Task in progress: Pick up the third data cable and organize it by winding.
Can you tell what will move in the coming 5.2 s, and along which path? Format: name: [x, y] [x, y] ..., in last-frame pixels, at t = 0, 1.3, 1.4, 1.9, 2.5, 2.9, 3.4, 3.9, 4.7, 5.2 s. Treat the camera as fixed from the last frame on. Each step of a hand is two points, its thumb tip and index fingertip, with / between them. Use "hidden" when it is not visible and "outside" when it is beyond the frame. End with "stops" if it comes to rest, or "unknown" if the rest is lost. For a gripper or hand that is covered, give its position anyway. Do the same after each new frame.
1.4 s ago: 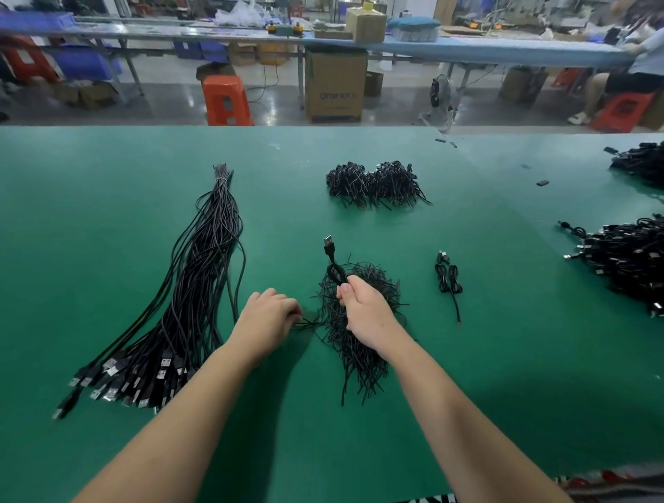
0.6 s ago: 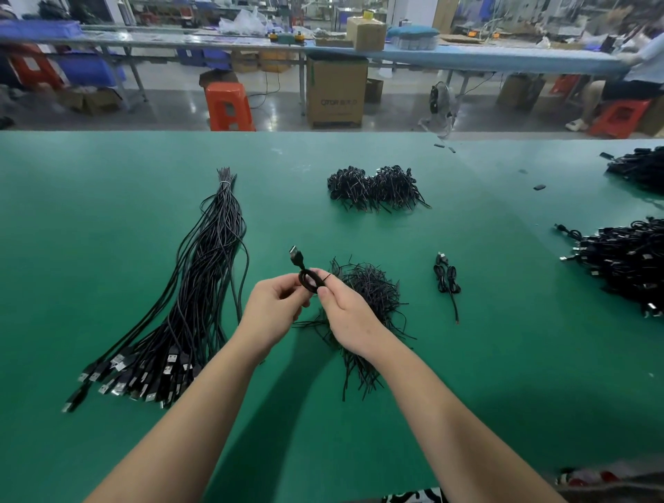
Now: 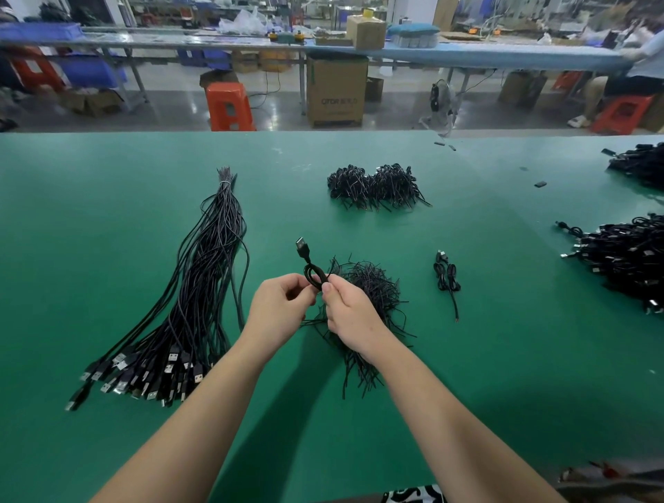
black USB data cable: [319, 280] [303, 291] [301, 292] [291, 304] [298, 310] [307, 308] [308, 280] [311, 297] [310, 290] [306, 282]
black twist tie: [314, 286] [304, 280] [302, 285] [294, 294] [297, 301] [294, 299] [302, 287] hidden hidden hidden
left hand: [314, 286]/[317, 302] [295, 278]/[300, 283] [294, 281]/[300, 285] [293, 277]/[293, 297] [295, 298]/[297, 305] [292, 291]/[293, 298] [299, 285]/[300, 291] [294, 283]/[295, 287] [293, 284]/[297, 289] [289, 278]/[293, 282]
right hand: [320, 284]/[310, 296] [302, 290]/[320, 310] [302, 294]/[318, 312] [296, 304]/[312, 316] [304, 320]/[317, 325] [299, 310]/[315, 296] [301, 290]/[298, 286] [306, 277]/[300, 275] [307, 279]/[301, 280] [303, 296]/[298, 276]

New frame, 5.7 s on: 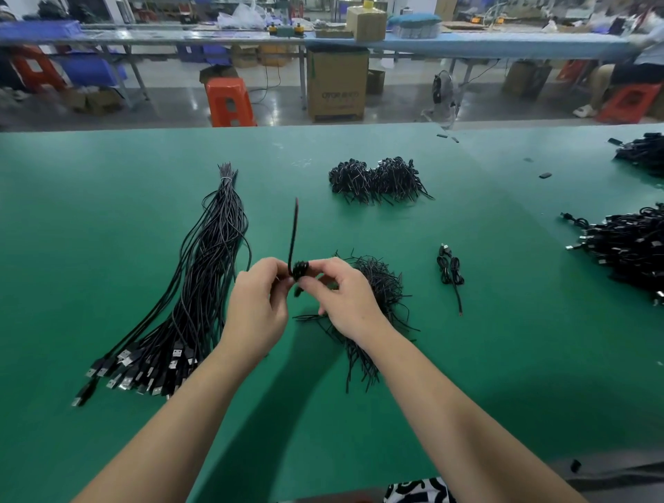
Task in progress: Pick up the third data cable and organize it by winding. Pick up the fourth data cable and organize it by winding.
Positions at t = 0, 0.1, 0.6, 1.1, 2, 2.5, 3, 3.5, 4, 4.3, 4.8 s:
black USB data cable: [300, 272] [303, 270] [310, 296] [302, 274] [304, 287] [319, 289] [373, 271] [430, 267] [437, 269] [443, 269] [444, 267]
black twist tie: hidden hidden hidden hidden [303, 289] [318, 288] hidden hidden hidden hidden hidden
left hand: [282, 278]/[289, 280] [281, 278]/[286, 278] [291, 285]/[296, 289] [291, 273]/[293, 279] [294, 280]/[268, 250] [309, 282]/[294, 250] [269, 306]/[256, 282] [267, 307]/[263, 285] [267, 307]/[263, 284] [268, 307]/[263, 285] [248, 299]/[255, 283]
right hand: [301, 277]/[297, 270] [302, 274]/[296, 268] [305, 273]/[308, 272] [306, 277]/[301, 271] [303, 282]/[292, 299] [317, 288]/[305, 289] [364, 267]/[369, 269] [429, 262]/[443, 268] [434, 265]/[451, 258] [440, 267]/[454, 264] [356, 244]/[356, 246]

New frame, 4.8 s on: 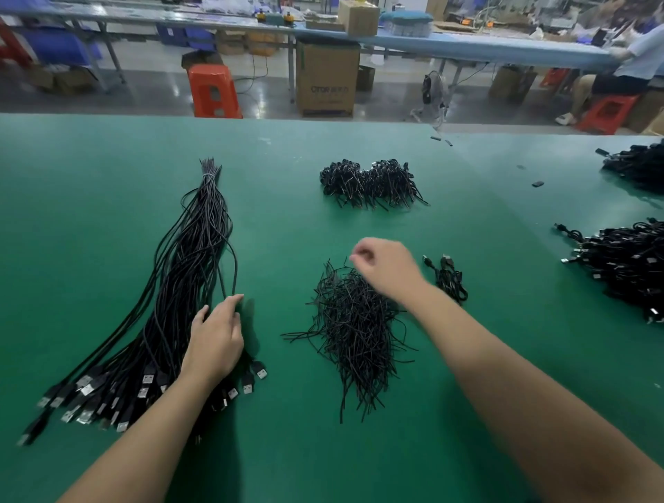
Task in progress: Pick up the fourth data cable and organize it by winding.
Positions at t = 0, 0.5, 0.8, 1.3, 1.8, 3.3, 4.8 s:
black USB data cable: hidden [238, 330] [237, 327] [235, 320] [242, 295] [286, 334] [284, 291]
left hand: [231, 314]/[239, 295] [224, 328]/[231, 294] [221, 328]/[233, 297] [222, 336]/[241, 298] [256, 324]/[224, 284] [293, 285]/[308, 287] [234, 208]/[262, 219]
right hand: [353, 256]/[352, 258] [249, 368]/[258, 344] [249, 366]/[264, 362] [249, 363]/[246, 350] [271, 341]/[259, 337] [322, 245]/[317, 249] [289, 285]/[306, 314]

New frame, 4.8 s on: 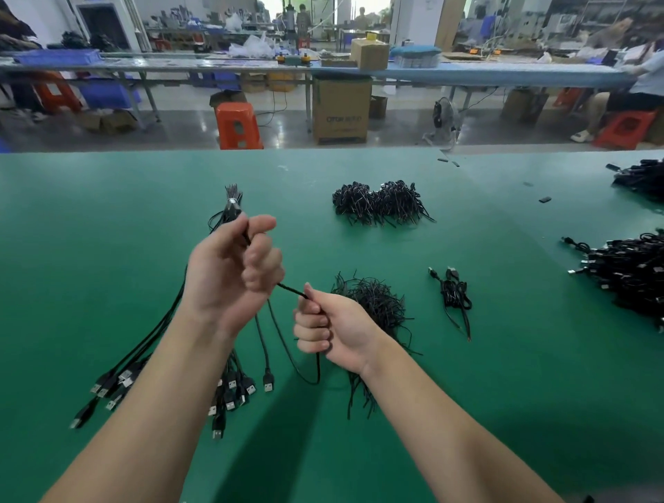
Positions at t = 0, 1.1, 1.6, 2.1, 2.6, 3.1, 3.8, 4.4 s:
black USB data cable: [296, 291] [297, 285] [297, 294] [278, 267] [304, 293] [281, 276] [295, 287] [302, 305]
left hand: [254, 220]/[276, 227] [265, 222]/[285, 228] [296, 297]/[289, 314] [262, 235]/[290, 238] [307, 295]/[301, 324] [268, 247]/[295, 246] [297, 256]/[313, 271] [314, 278]/[327, 302]
right hand: [300, 286]/[313, 310] [309, 291]/[323, 307] [307, 290]/[311, 307] [301, 296]/[307, 316] [316, 278]/[316, 294] [296, 286]/[299, 308] [289, 305]/[290, 292] [300, 326]/[320, 317]

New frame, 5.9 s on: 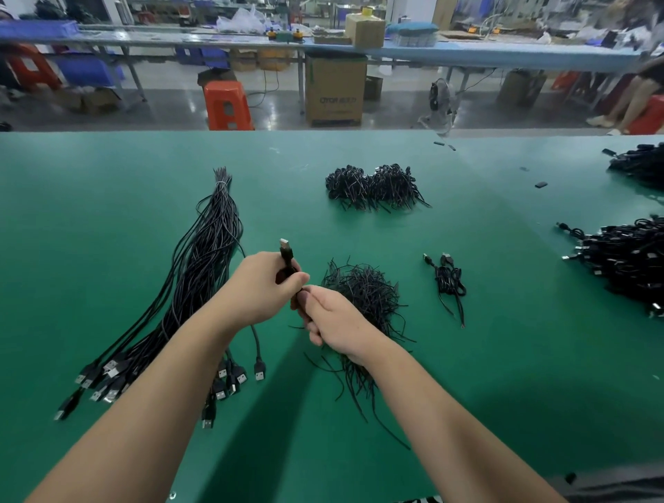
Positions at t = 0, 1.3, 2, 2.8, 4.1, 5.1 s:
black USB data cable: [294, 284] [336, 278] [301, 287] [307, 302] [306, 306] [312, 301]
black twist tie: [336, 375] [329, 365] [299, 288] hidden [304, 298] [306, 295]
left hand: [303, 273]/[298, 286] [328, 353]/[325, 352] [294, 289]/[296, 299] [288, 285]/[299, 293] [301, 296]/[304, 296] [292, 290]/[298, 291]
right hand: [301, 292]/[294, 312] [337, 283]/[335, 306] [304, 292]/[293, 289] [303, 291]/[303, 313] [307, 307]/[314, 314] [307, 294]/[298, 299]

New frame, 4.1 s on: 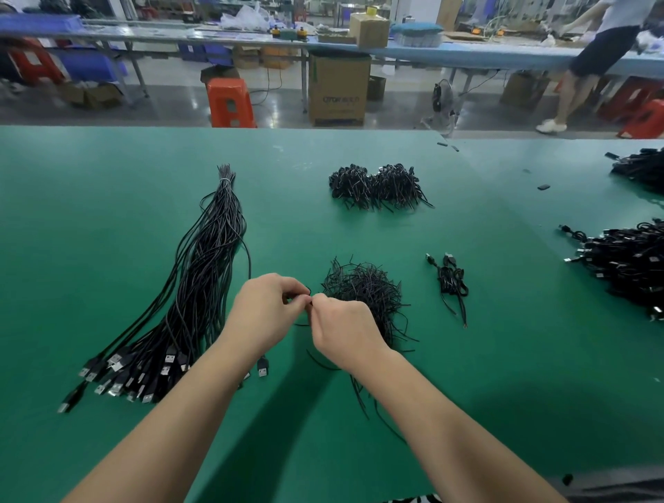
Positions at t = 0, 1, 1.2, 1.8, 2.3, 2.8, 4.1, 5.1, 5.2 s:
black USB data cable: [310, 304] [316, 298] [317, 298] [318, 298] [310, 287] [312, 293] [305, 281] [308, 294] [313, 297]
black twist tie: [310, 295] [311, 292] [313, 292] [307, 290] [303, 287] hidden [294, 276] hidden hidden
left hand: [306, 293]/[309, 294] [297, 287]/[303, 288] [302, 289]/[305, 291] [307, 290]/[302, 294] [299, 289]/[298, 297] [301, 285]/[300, 292] [286, 280]/[287, 285] [284, 288]/[296, 292] [283, 300]/[298, 297]
right hand: [312, 305]/[318, 312] [312, 291]/[303, 297] [311, 295]/[304, 298] [310, 296]/[307, 300] [317, 291]/[308, 285] [311, 281]/[316, 277] [301, 291]/[297, 279] [311, 269]/[307, 299] [311, 272]/[307, 303]

